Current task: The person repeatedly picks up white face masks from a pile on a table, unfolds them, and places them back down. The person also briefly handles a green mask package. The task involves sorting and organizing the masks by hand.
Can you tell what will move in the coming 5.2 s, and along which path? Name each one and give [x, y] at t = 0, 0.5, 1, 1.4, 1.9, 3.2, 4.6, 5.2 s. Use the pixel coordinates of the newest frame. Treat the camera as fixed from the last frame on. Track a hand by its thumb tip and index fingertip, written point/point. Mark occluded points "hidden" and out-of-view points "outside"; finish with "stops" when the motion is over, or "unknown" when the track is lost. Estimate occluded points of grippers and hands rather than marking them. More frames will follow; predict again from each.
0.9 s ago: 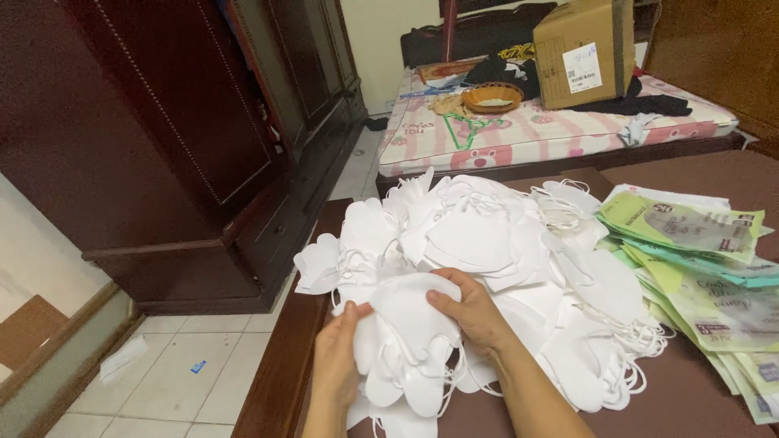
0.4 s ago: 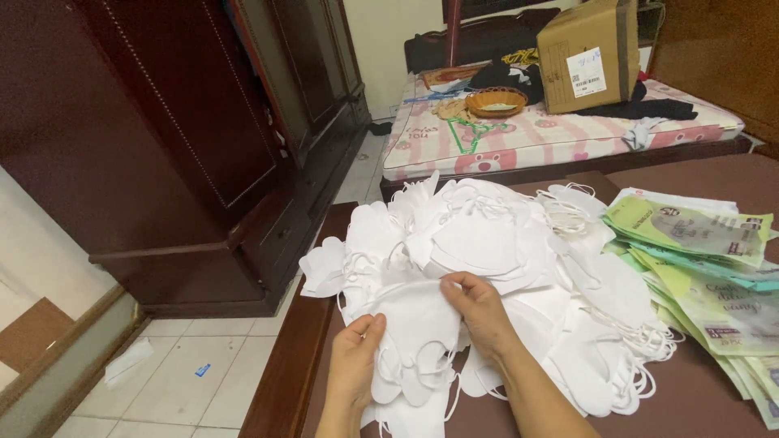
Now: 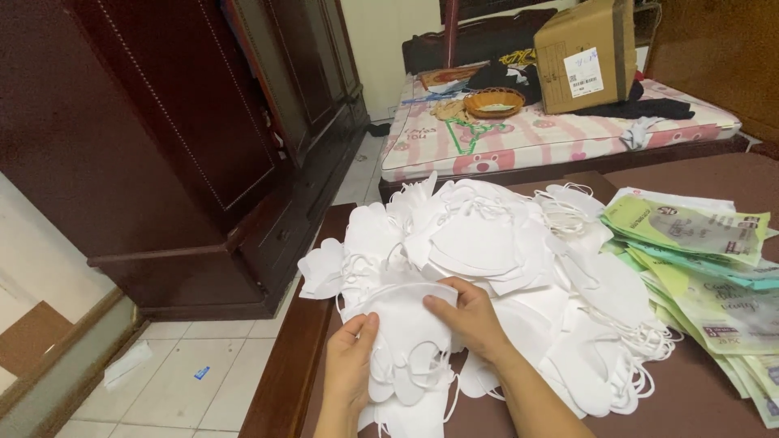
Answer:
stack of white face masks: [405, 337] [411, 339] [400, 344] [392, 344] [391, 340] [399, 341] [361, 329] [362, 329]
left hand: [375, 315]/[386, 325] [375, 313]/[396, 313] [349, 308]/[375, 319] [335, 310]/[340, 350] [331, 309]/[353, 309] [359, 306]/[377, 311] [325, 318]/[332, 301] [331, 318]/[337, 302]
right hand: [426, 298]/[429, 295] [430, 299]/[428, 289] [434, 296]/[436, 290] [422, 313]/[421, 305] [428, 306]/[428, 299] [425, 307]/[426, 295] [418, 378]/[421, 341] [420, 364]/[421, 341]

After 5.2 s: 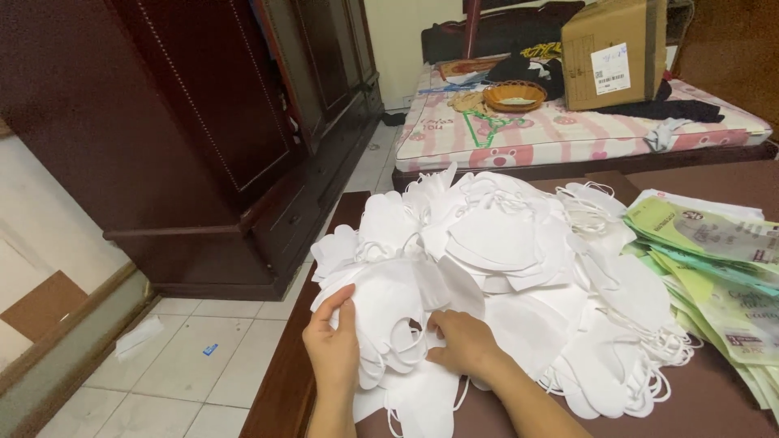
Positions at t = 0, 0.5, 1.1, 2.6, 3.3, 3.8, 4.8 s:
stack of white face masks: [377, 316] [382, 317] [373, 315] [441, 344] [401, 326] [362, 319] [373, 321]
white face mask: [424, 387] [426, 383] [439, 324] hidden hidden hidden hidden
white face mask: hidden hidden hidden hidden [423, 391] [428, 362] [375, 315]
left hand: [347, 304]/[353, 288] [353, 304]/[359, 288] [339, 305]/[345, 289] [426, 316]/[432, 311] [372, 305]/[361, 282] [334, 305]/[342, 288] [351, 302]/[352, 289]
right hand: [431, 355]/[433, 332] [433, 353]/[438, 333] [455, 296]/[458, 289] unknown

